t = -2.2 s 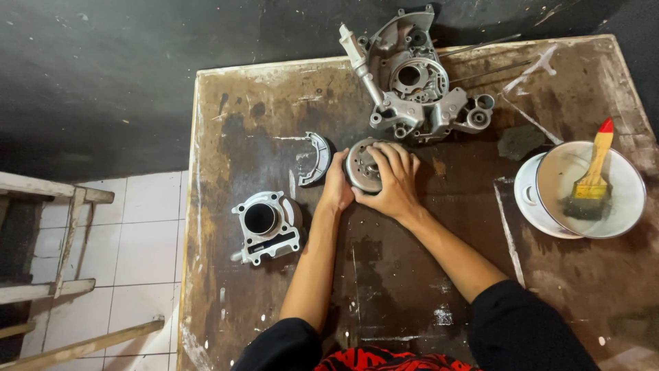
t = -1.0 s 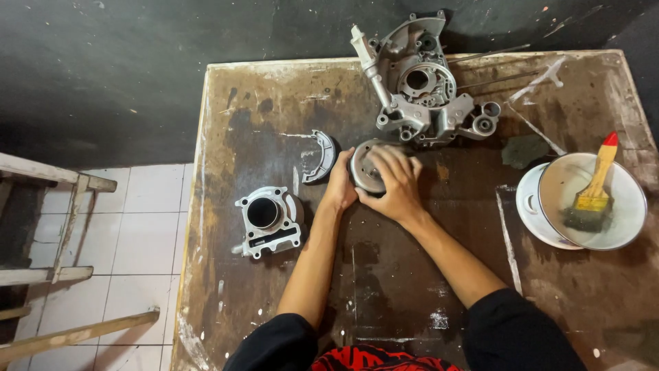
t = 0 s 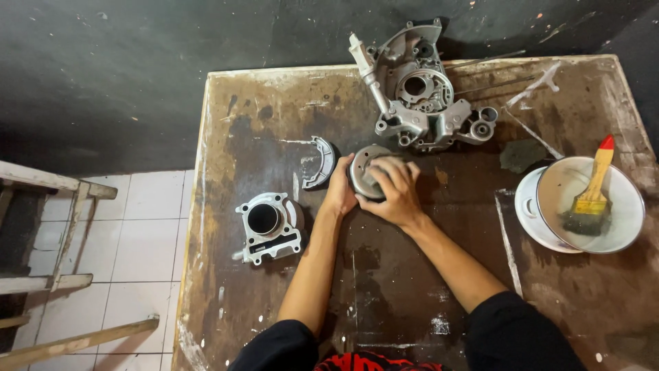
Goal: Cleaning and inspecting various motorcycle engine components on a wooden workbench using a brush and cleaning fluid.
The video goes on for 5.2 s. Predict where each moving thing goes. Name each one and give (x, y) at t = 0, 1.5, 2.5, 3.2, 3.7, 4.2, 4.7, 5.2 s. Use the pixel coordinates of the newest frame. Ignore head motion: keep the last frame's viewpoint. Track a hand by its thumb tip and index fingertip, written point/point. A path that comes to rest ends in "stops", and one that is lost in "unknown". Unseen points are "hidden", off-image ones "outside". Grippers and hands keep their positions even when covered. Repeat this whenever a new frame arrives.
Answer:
small grey piece of sandpaper: (372, 173) (368, 169) (367, 163) (372, 158) (370, 161) (365, 175) (377, 156) (362, 183)

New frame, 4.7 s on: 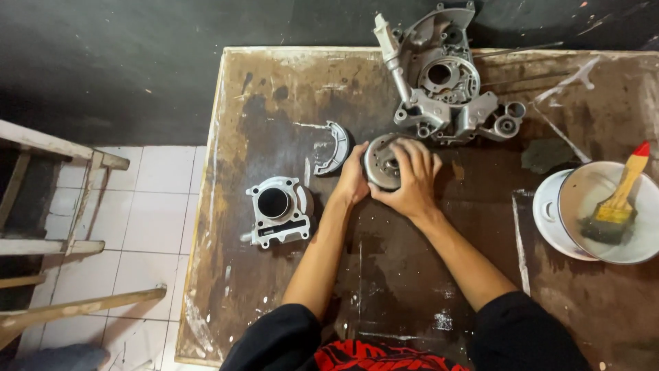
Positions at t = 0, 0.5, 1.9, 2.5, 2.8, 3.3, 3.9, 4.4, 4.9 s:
small grey piece of sandpaper: (395, 144) (377, 171) (402, 146) (380, 157) (383, 146) (382, 149) (397, 145) (379, 163) (383, 161)
right hand: (374, 184)/(392, 146) (369, 186)/(376, 163) (368, 184)/(394, 142) (369, 186)/(380, 156) (371, 186)/(384, 149) (372, 186)/(382, 159) (372, 184)/(387, 149) (373, 188)/(382, 158) (372, 185)/(385, 155)

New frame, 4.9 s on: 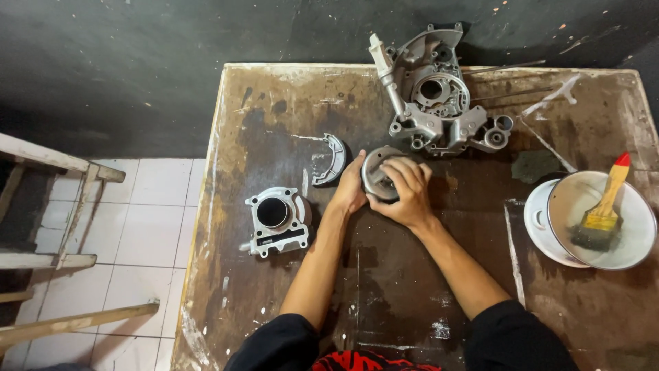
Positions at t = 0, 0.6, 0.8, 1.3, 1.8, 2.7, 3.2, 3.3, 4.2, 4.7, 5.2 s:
small grey piece of sandpaper: (380, 172) (375, 175) (387, 159) (387, 155) (378, 175) (394, 159) (377, 184) (387, 163) (382, 175) (380, 168) (379, 171)
right hand: (370, 195)/(382, 167) (370, 196)/(375, 172) (368, 193)/(389, 159) (368, 195)/(380, 160) (370, 198)/(380, 173) (373, 195)/(390, 161) (371, 200)/(376, 181) (372, 196)/(384, 167) (372, 197)/(382, 172) (372, 194)/(387, 162) (372, 198)/(386, 167)

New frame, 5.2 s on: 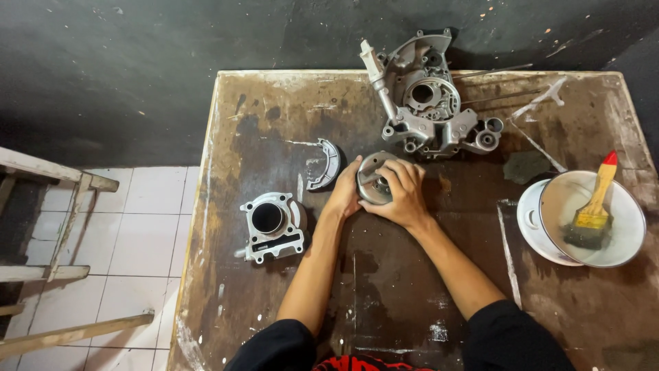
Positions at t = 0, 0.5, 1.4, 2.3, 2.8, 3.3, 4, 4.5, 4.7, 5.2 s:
right hand: (366, 201)/(378, 171) (363, 201)/(385, 164) (365, 198)/(383, 166) (364, 200)/(375, 174) (367, 204)/(374, 176) (366, 199)/(383, 168) (366, 197)/(390, 162) (365, 199)/(379, 170) stops

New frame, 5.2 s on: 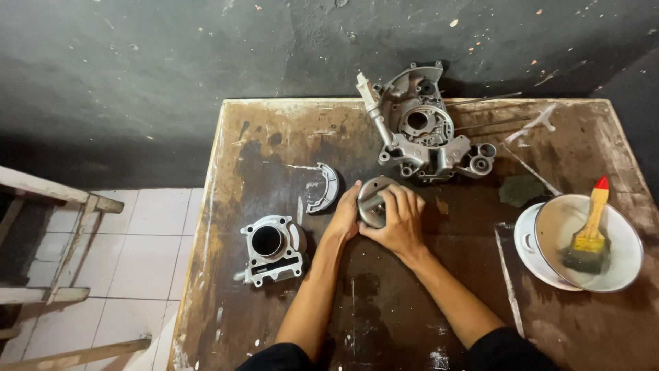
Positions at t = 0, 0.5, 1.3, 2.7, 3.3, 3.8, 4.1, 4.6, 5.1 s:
right hand: (364, 221)/(380, 192) (364, 223)/(375, 195) (365, 222)/(378, 192) (371, 210)/(384, 187) (368, 213)/(380, 193) (367, 216)/(379, 194) (358, 225)/(377, 194) (362, 224)/(376, 198) (363, 222)/(379, 192)

